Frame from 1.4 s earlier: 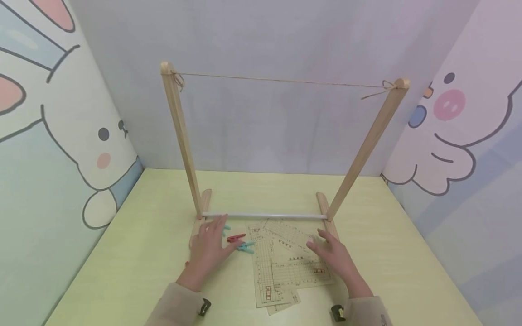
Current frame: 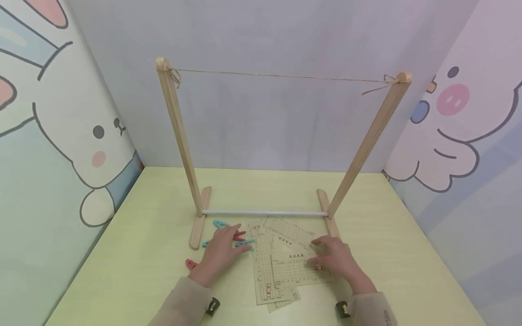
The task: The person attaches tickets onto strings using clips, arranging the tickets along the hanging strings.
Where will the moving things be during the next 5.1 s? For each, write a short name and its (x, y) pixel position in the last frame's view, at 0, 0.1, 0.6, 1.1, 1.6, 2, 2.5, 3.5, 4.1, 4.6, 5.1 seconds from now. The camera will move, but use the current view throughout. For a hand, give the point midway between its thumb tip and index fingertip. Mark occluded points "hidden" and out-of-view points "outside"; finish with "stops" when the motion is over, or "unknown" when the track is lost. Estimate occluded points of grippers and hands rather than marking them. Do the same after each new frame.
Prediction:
blue clothespin: (245, 244) (245, 244) (246, 244) (246, 244) (245, 245) (245, 245) (245, 247) (242, 234) (243, 232) (242, 229) (243, 222)
yellow paper ticket: (302, 268) (302, 268) (301, 269) (300, 267) (298, 268) (298, 268) (298, 268) (302, 268) (303, 265) (306, 263) (308, 258)
left hand: (245, 238) (244, 239) (244, 242) (244, 243) (244, 243) (245, 245) (246, 250) (243, 236) (244, 232) (242, 227) (243, 219)
right hand: (310, 256) (311, 257) (313, 260) (313, 261) (313, 264) (313, 265) (313, 263) (316, 259) (318, 259) (320, 259) (323, 253)

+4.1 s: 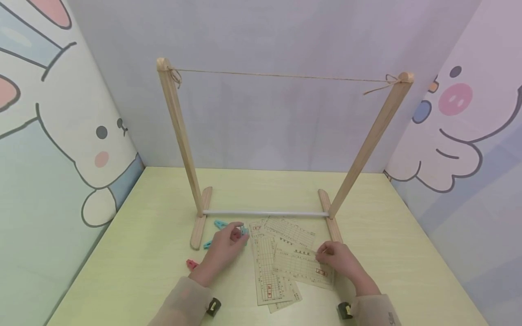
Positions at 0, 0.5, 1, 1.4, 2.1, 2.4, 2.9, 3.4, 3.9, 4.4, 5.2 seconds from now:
blue clothespin: (244, 232) (243, 230) (243, 222) (248, 212) (264, 179) (273, 169) (291, 146) (304, 140) (311, 130) (331, 108) (358, 86)
yellow paper ticket: (304, 265) (307, 264) (309, 258) (310, 245) (316, 212) (323, 202) (339, 188) (343, 180) (345, 178) (354, 167) (366, 142)
left hand: (245, 232) (243, 227) (244, 219) (249, 211) (265, 177) (274, 165) (294, 144) (307, 139) (315, 126) (336, 101) (365, 74)
right hand: (319, 259) (321, 259) (325, 254) (329, 240) (341, 218) (346, 211) (361, 200) (365, 192) (367, 190) (373, 180) (381, 156)

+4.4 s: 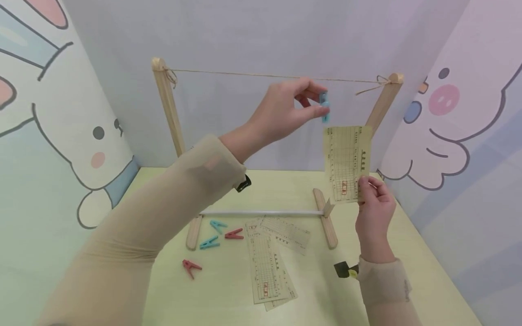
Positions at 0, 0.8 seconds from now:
blue clothespin: (325, 108) (350, 86)
yellow paper ticket: (347, 165) (359, 141)
left hand: (330, 101) (357, 75)
right hand: (366, 177) (373, 154)

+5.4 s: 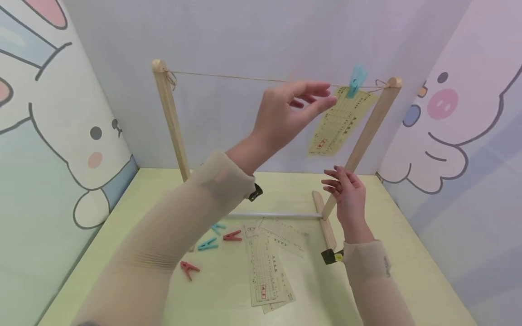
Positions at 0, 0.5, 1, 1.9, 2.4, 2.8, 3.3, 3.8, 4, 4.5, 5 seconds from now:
left hand: (334, 92) (310, 133) (279, 157) (248, 192) (241, 206) (237, 214) (237, 224) (240, 232) (240, 233) (238, 237) (239, 239)
right hand: (339, 167) (329, 182) (319, 197) (308, 218) (304, 224) (299, 230) (290, 242) (285, 248) (284, 250) (278, 254) (270, 259)

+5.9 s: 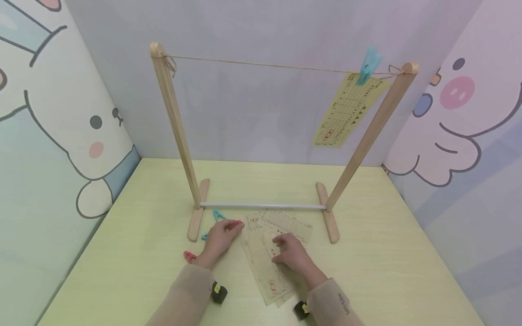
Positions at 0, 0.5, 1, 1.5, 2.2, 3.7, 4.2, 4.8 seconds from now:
red clothespin: (236, 225) (235, 224) (235, 222) (240, 221) (249, 202) (274, 163) (282, 152) (289, 135)
yellow paper ticket: (263, 266) (265, 270) (266, 268) (267, 254) (272, 244) (282, 224) (286, 214) (292, 199)
left hand: (240, 226) (239, 225) (237, 223) (240, 216) (245, 200) (273, 157) (280, 146) (286, 127)
right hand: (273, 255) (272, 259) (273, 257) (278, 246) (284, 237) (295, 219) (300, 210) (306, 196)

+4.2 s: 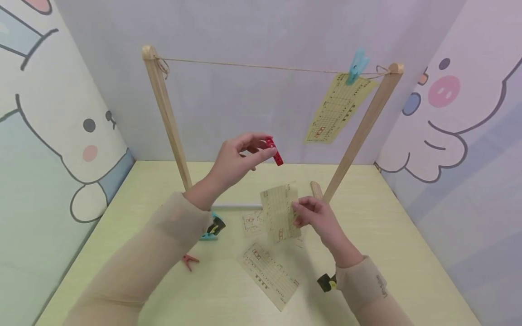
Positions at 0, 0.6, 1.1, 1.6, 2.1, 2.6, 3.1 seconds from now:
red clothespin: (274, 151) (280, 134) (286, 114) (288, 98) (284, 81) (289, 73) (294, 58)
yellow paper ticket: (281, 213) (286, 198) (291, 185) (297, 174) (303, 158) (312, 138) (314, 124)
left hand: (273, 145) (278, 127) (284, 105) (287, 89) (285, 70) (290, 61) (296, 46)
right hand: (295, 209) (300, 194) (305, 180) (314, 169) (321, 152) (331, 132) (332, 118)

